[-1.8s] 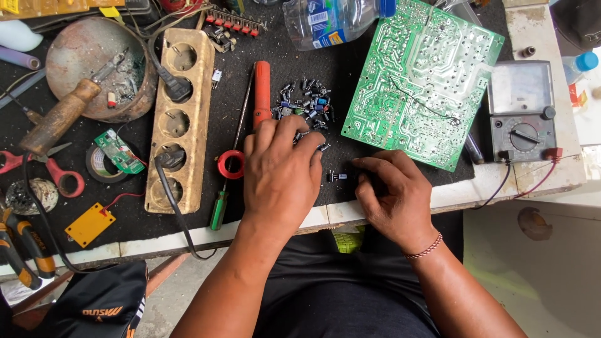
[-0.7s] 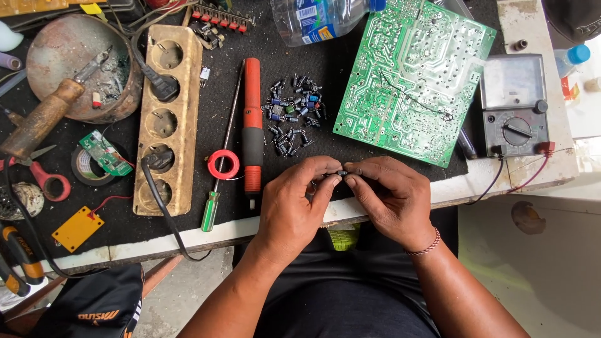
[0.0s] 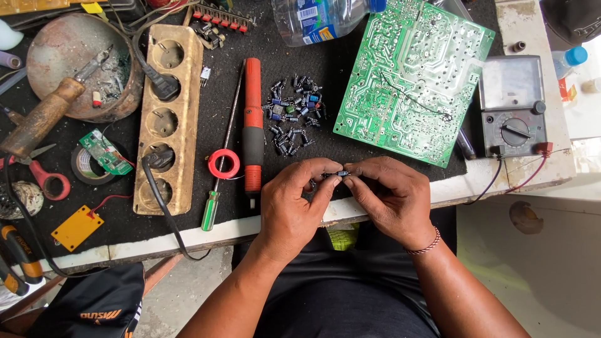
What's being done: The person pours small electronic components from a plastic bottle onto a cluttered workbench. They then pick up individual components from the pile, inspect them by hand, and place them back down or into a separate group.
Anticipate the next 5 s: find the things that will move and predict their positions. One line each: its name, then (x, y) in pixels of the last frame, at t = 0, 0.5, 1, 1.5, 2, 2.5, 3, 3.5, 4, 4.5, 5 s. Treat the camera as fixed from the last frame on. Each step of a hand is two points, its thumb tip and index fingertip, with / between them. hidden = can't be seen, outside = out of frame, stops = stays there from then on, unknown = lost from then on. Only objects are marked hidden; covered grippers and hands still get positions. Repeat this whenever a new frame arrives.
small black capacitor: (343, 174) (343, 175) (309, 180) (309, 180) (309, 180) (309, 180) (309, 180) (309, 180) hidden hidden hidden
small black capacitor: hidden hidden (306, 144) (308, 142) (338, 170) (340, 175) (339, 174) (335, 162) stops
small black capacitor: hidden hidden hidden hidden hidden hidden hidden (295, 153) (320, 163) (346, 174) (345, 174)
left hand: (336, 174)/(339, 165) (339, 175)/(339, 165) (290, 154)/(294, 127) (307, 150)/(302, 143) (331, 173)/(327, 169) (335, 179)/(335, 172) (331, 179)/(333, 167) (293, 160)/(298, 150) (333, 173)/(343, 162) (340, 177)/(344, 166) (338, 174)/(341, 165)

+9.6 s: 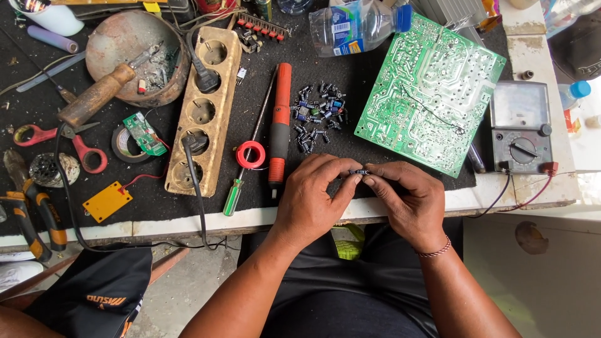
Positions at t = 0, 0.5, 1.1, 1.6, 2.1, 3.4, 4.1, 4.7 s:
small black capacitor: (362, 172) (362, 172) (359, 173) (358, 173) (358, 172) (359, 173) (105, 187) outside
left hand: (356, 174)/(360, 165) (355, 175)/(360, 166) (352, 175)/(354, 164) (351, 175)/(353, 165) (350, 174)/(355, 164) (353, 175)/(355, 165) (9, 181)/outside outside

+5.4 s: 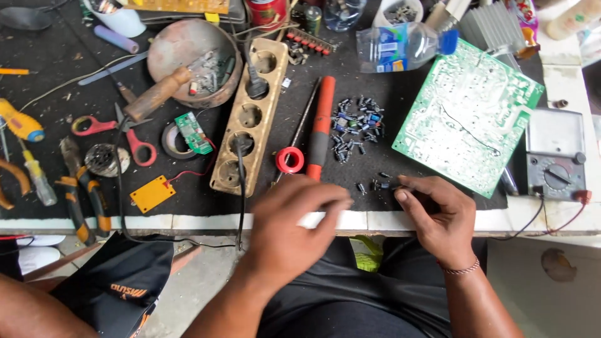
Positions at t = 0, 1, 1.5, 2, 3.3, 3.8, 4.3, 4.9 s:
small black capacitor: hidden hidden hidden hidden (386, 182) (388, 182) (379, 191) (373, 189)
left hand: (344, 197)/(344, 195) (140, 177)/(146, 181) outside (127, 167)/(132, 167) (385, 185)/(392, 172) (385, 184)/(386, 175) (361, 190)/(377, 182) (334, 173)/(323, 158)
right hand: (401, 192)/(401, 186) (398, 189)/(398, 184) (400, 187)/(401, 181) (396, 188)/(398, 180) (394, 185)/(393, 177) (397, 185)/(397, 176) (389, 191)/(388, 184) (386, 191)/(382, 183)

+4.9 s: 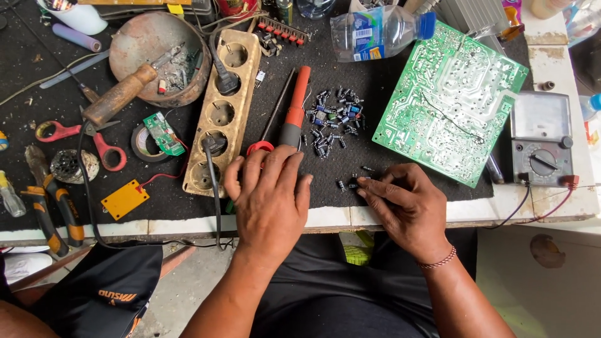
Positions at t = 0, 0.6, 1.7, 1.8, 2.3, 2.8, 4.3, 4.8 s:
small black capacitor: hidden hidden (340, 140) (340, 140) (339, 147) (342, 181) (335, 188) (334, 189)
left hand: (309, 171)/(299, 155) (343, 204)/(347, 194) (345, 188)/(342, 186) (345, 188)/(341, 187) (342, 189)/(336, 191) (338, 188)/(339, 166) (334, 196)/(332, 185) (332, 197)/(331, 186)
right hand: (365, 187)/(361, 179) (363, 191)/(363, 178) (365, 179)/(367, 158) (357, 170)/(360, 151) (343, 153)/(346, 146) (351, 188)/(348, 191) (331, 154)/(328, 144) (332, 152)/(335, 151)

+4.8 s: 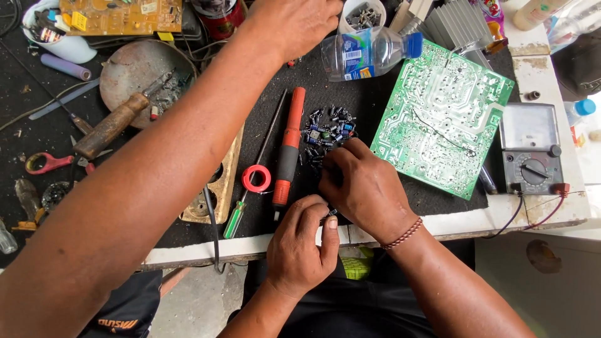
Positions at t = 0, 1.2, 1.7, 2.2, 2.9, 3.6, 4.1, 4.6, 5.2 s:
small black capacitor: (332, 213) (333, 212) (340, 202) (343, 204) (350, 211) (346, 209) (343, 207) (338, 209) hidden
small black capacitor: hidden (325, 166) (365, 200) (360, 205) (353, 212) (352, 214) (356, 209) (355, 208) (352, 213)
left hand: (330, 221)/(329, 208) (332, 219)/(331, 207) (336, 208)/(337, 196) (339, 209)/(339, 199) (347, 217)/(346, 203) (346, 218)/(348, 204) (341, 210)/(339, 200) (344, 209)/(344, 198) (346, 213)/(351, 207)
right hand: (328, 173)/(331, 171) (333, 175)/(329, 168) (370, 211)/(371, 193) (365, 211)/(364, 202) (357, 211)/(355, 203) (357, 219)/(357, 209) (362, 213)/(362, 205) (362, 211)/(360, 202) (358, 218)/(356, 206)

